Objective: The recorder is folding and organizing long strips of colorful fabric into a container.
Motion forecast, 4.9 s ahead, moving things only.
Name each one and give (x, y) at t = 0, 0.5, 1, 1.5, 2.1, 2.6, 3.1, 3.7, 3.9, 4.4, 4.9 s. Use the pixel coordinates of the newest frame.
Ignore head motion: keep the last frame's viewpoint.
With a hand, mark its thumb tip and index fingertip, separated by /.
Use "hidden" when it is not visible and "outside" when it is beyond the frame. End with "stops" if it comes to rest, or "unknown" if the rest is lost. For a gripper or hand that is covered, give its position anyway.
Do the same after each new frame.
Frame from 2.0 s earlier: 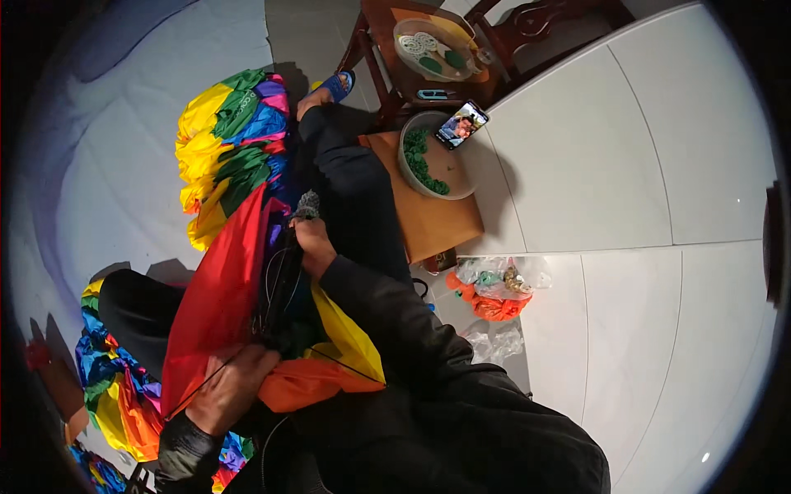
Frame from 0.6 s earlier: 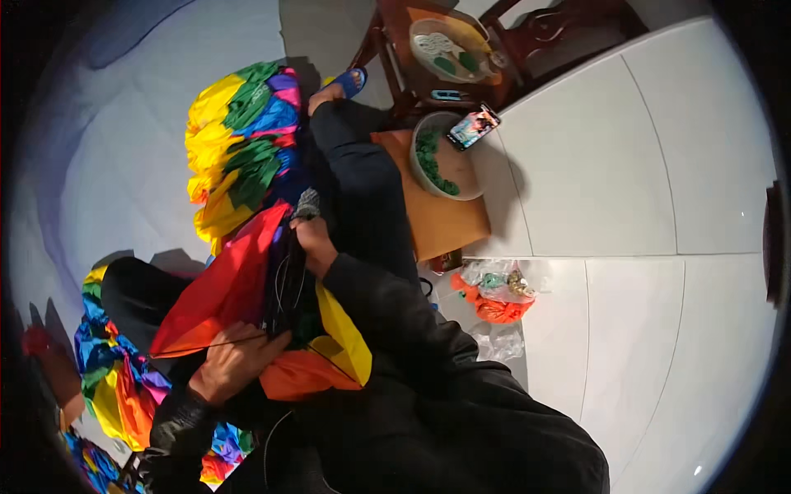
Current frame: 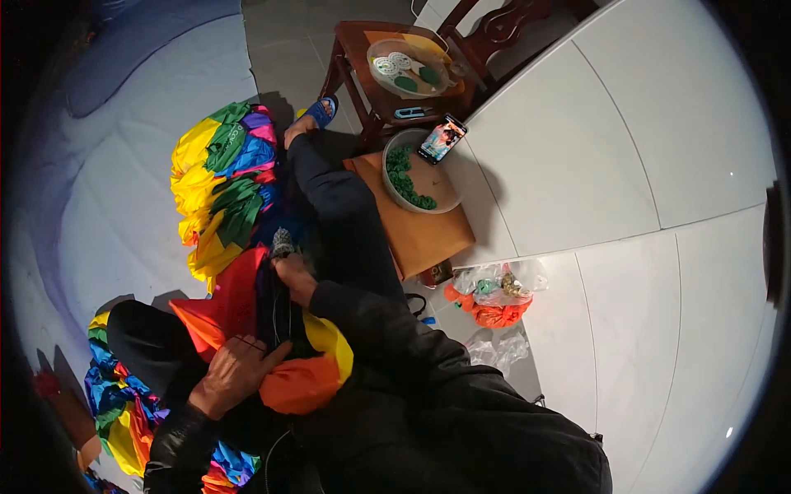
rainbow umbrella: (272, 327) (271, 325) (268, 333) (274, 329) (240, 287) (229, 290) (228, 279) (224, 272) stops
left hand: (269, 366)/(288, 345) (285, 375)/(293, 345) (284, 398)/(297, 363) (287, 388)/(300, 359) (249, 300)/(235, 266) (224, 306)/(211, 277) (223, 293)/(214, 272) (234, 293)/(222, 273) (237, 294)/(221, 273) (227, 285)/(224, 274) (234, 285)/(229, 275)
right hand: (275, 263)/(271, 266) (258, 268)/(261, 267) (239, 292)/(243, 288) (246, 286)/(255, 283) (287, 242)/(283, 235) (255, 281)/(252, 266) (247, 287)/(240, 270) (249, 291)/(242, 284) (250, 288)/(242, 275) (252, 302)/(240, 282) (256, 313)/(243, 286)

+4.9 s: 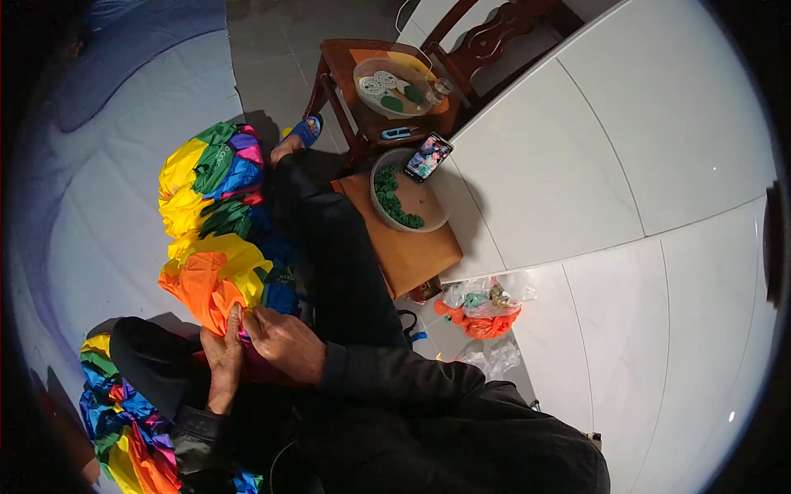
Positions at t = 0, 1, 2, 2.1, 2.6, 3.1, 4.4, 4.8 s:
left hand: (233, 308)/(227, 298) (238, 310)/(224, 297) (236, 311)/(226, 298) (236, 309)/(225, 298) (248, 314)/(229, 298) (248, 315)/(229, 294) (254, 325)/(233, 297) (251, 325)/(233, 297)
right hand: (257, 335)/(244, 309) (254, 359)/(257, 316) (246, 332)/(263, 319) (245, 339)/(257, 320) (258, 333)/(265, 324) (263, 329)/(280, 329) (269, 339)/(278, 330) (264, 334)/(270, 343)

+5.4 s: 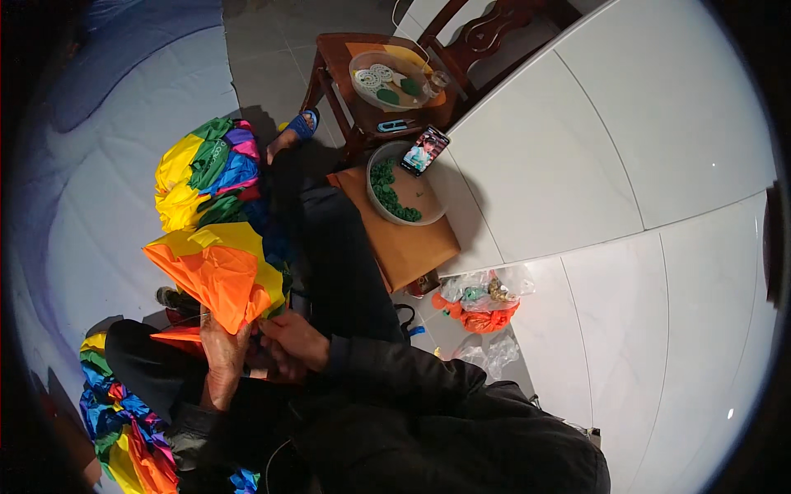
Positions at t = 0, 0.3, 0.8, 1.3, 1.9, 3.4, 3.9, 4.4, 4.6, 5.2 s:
left hand: (249, 318)/(227, 291) (247, 316)/(226, 291) (248, 318)/(224, 290) (250, 320)/(227, 291) (248, 319)/(227, 290) (242, 312)/(223, 293) (244, 310)/(231, 293) (243, 312)/(232, 294) (241, 307)/(238, 298) (230, 306)/(222, 292)
right hand: (257, 328)/(265, 340) (258, 343)/(263, 329) (258, 333)/(267, 338) (261, 333)/(265, 332) (258, 332)/(269, 327) (251, 324)/(264, 318) (251, 322)/(265, 310) (251, 326)/(266, 318) (250, 325)/(266, 318) (255, 330)/(268, 325)

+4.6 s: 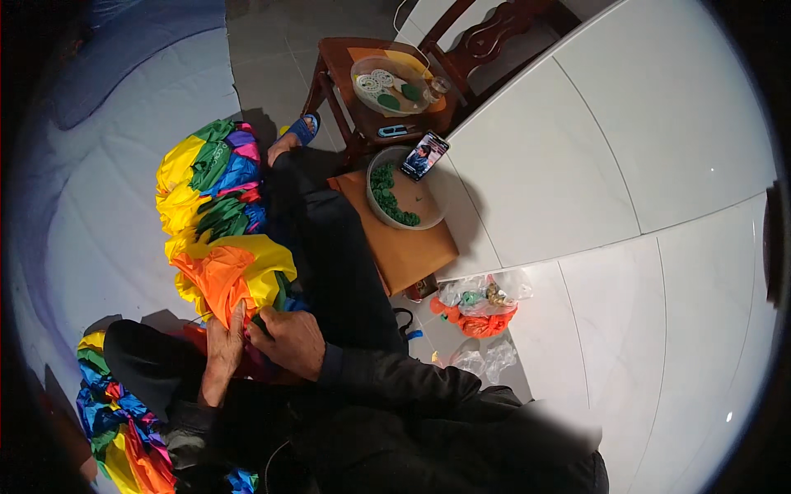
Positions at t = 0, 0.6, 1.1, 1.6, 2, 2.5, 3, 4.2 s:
left hand: (241, 308)/(238, 299) (230, 307)/(222, 293) (236, 312)/(223, 289) (238, 310)/(224, 287) (242, 313)/(225, 290) (239, 309)/(221, 288) (242, 312)/(221, 290) (240, 311)/(219, 301)
right hand: (250, 326)/(265, 319) (254, 331)/(268, 326) (260, 328)/(265, 347) (256, 334)/(270, 334) (258, 332)/(265, 347) (254, 333)/(265, 327) stops

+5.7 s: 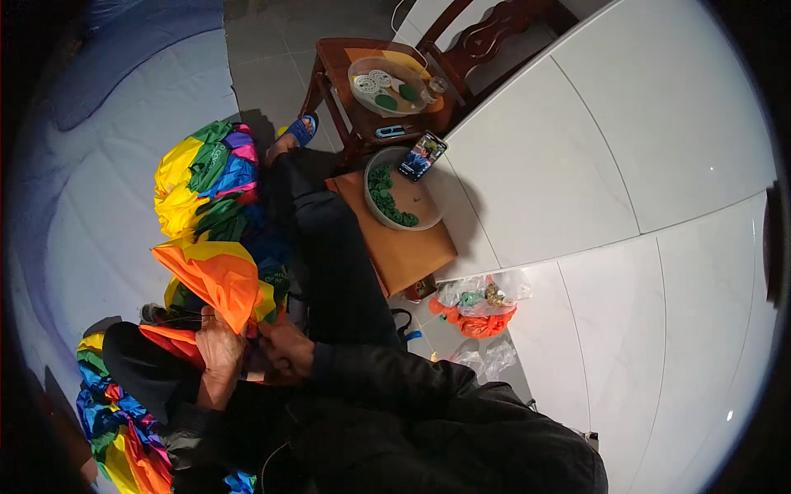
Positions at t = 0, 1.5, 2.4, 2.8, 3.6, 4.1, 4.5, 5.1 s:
left hand: (240, 317)/(221, 299) (237, 311)/(214, 303) (235, 309)/(213, 303) (236, 310)/(214, 301) (240, 317)/(217, 297) (234, 308)/(212, 295) (231, 303)/(217, 299) (235, 308)/(219, 303)
right hand: (260, 320)/(262, 338) (256, 333)/(253, 321) (252, 330)/(261, 328) (257, 333)/(256, 326) (259, 322)/(263, 339) (252, 321)/(259, 324) (256, 339)/(259, 320) (253, 337)/(259, 328)

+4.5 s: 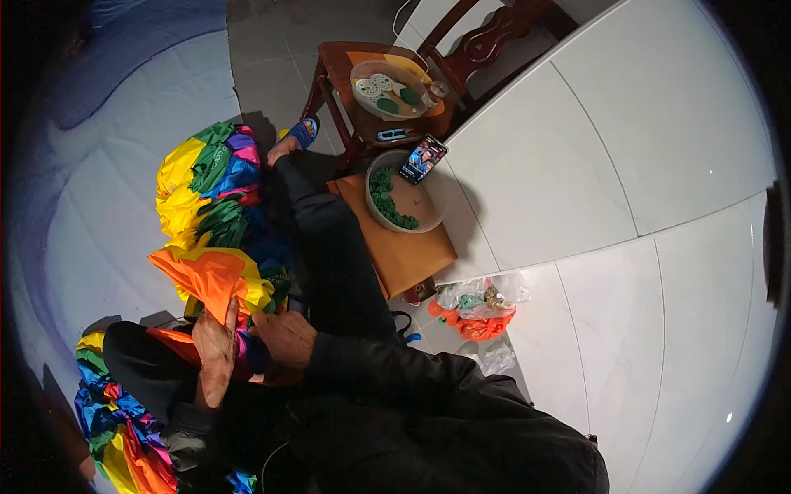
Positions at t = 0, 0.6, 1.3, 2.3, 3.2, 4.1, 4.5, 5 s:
left hand: (232, 303)/(218, 299) (237, 308)/(220, 303) (236, 309)/(219, 304) (240, 311)/(218, 309) (242, 317)/(219, 309) (246, 323)/(223, 310) (239, 316)/(215, 301) (233, 303)/(219, 296)
right hand: (257, 339)/(260, 321) (254, 338)/(260, 329) (254, 328)/(260, 329) (254, 334)/(255, 327) (256, 326)/(255, 341) (257, 330)/(262, 341) (256, 326)/(260, 341) (251, 329)/(264, 323)

